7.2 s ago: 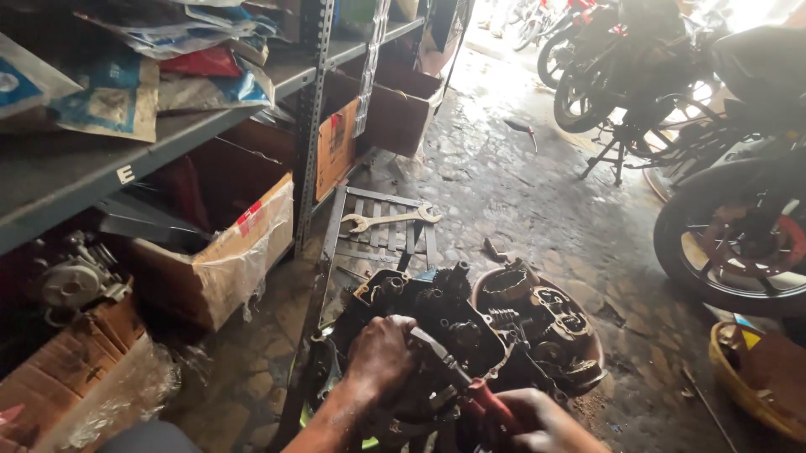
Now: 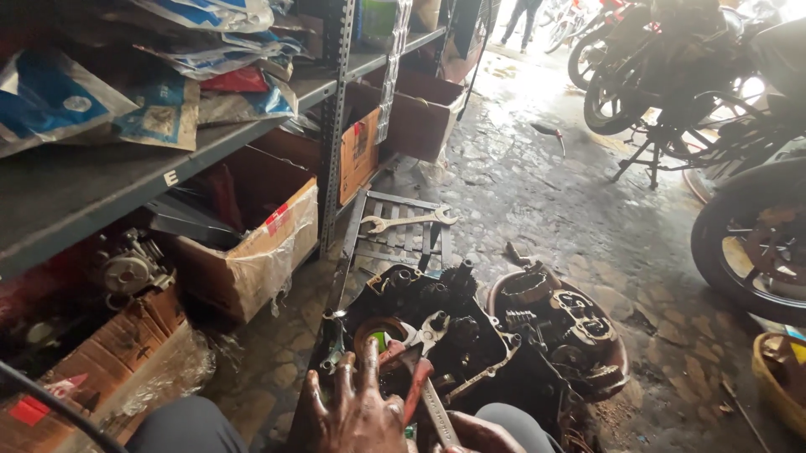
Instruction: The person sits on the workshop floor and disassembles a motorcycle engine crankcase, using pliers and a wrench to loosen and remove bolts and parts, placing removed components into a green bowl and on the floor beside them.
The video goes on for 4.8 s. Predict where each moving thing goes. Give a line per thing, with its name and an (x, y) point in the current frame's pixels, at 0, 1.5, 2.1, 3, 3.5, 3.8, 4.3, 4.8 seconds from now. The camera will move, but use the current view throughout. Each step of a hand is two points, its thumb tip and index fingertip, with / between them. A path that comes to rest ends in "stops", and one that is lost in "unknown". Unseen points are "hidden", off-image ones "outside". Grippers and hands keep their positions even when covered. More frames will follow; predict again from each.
red-handled pliers: (417, 349) (417, 357) (417, 354) (413, 348) (428, 360) (428, 361) (440, 363) (438, 367)
left hand: (409, 387)/(369, 343) (404, 448)/(398, 418) (390, 410)/(361, 354) (396, 385)/(384, 334) (433, 385)/(390, 356) (427, 417)/(393, 394) (427, 436)/(460, 428) (438, 430)/(458, 428)
right hand: (446, 446)/(426, 416) outside/(439, 422) (465, 448)/(443, 421) outside/(420, 422) unknown

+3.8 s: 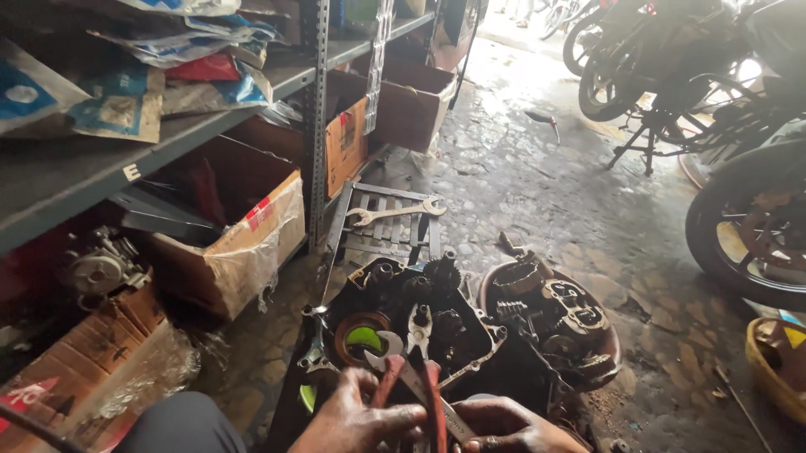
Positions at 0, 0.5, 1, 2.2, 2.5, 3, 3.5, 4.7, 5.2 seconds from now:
red-handled pliers: (416, 357) (426, 360) (425, 363) (424, 365) (410, 354) (373, 331) (388, 324) (382, 314) (382, 302)
steel open-end wrench: (422, 391) (430, 391) (429, 392) (416, 392) (392, 386) (413, 380) (416, 377) hidden hidden
left hand: (414, 414)/(382, 390) (412, 434)/(447, 424) (424, 426)/(446, 423) outside/(384, 356) (405, 392)/(366, 352) (325, 388)/(345, 314) (349, 382)/(370, 316) (323, 342)/(349, 287) (336, 353)/(379, 316)
right hand: (486, 445)/(464, 410) (490, 448)/(470, 412) (478, 446)/(464, 409) (459, 447)/(447, 412) (424, 443)/(407, 414) (445, 428)/(430, 406) (421, 416)/(414, 404) unknown

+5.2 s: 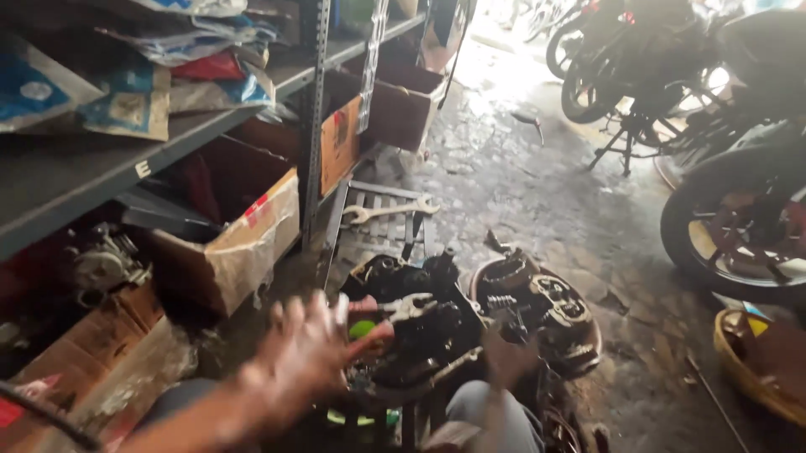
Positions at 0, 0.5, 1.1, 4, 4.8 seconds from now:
steel open-end wrench: hidden (398, 392) (421, 374) hidden hidden
left hand: (340, 366)/(383, 328) (349, 380)/(350, 300) (363, 386)/(350, 300) (406, 332)/(409, 307) (401, 309)/(391, 327)

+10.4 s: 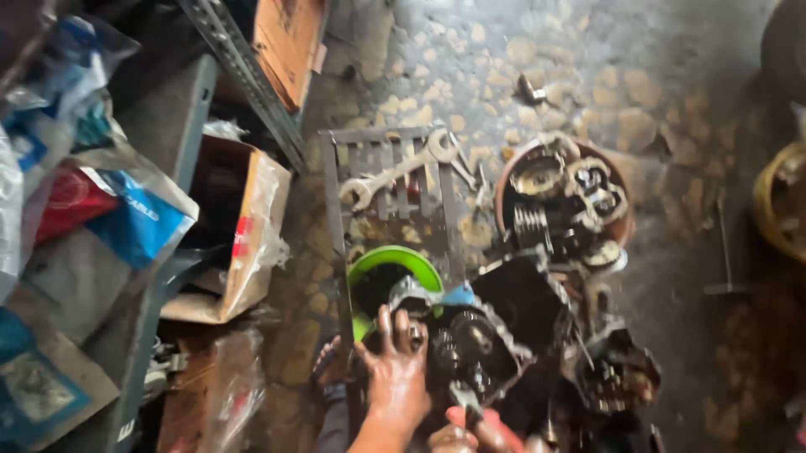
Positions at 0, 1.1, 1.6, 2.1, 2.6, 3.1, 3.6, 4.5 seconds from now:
red-handled pliers: hidden hidden hidden (592, 413) (611, 362) (546, 380) (472, 401) (436, 348)
left hand: (413, 387)/(416, 322) (416, 379)/(410, 359) (408, 348)/(404, 345) (405, 390)/(401, 379) (414, 386)/(407, 389) (417, 396)/(399, 399) (412, 399)/(398, 401) (409, 376)/(407, 367)

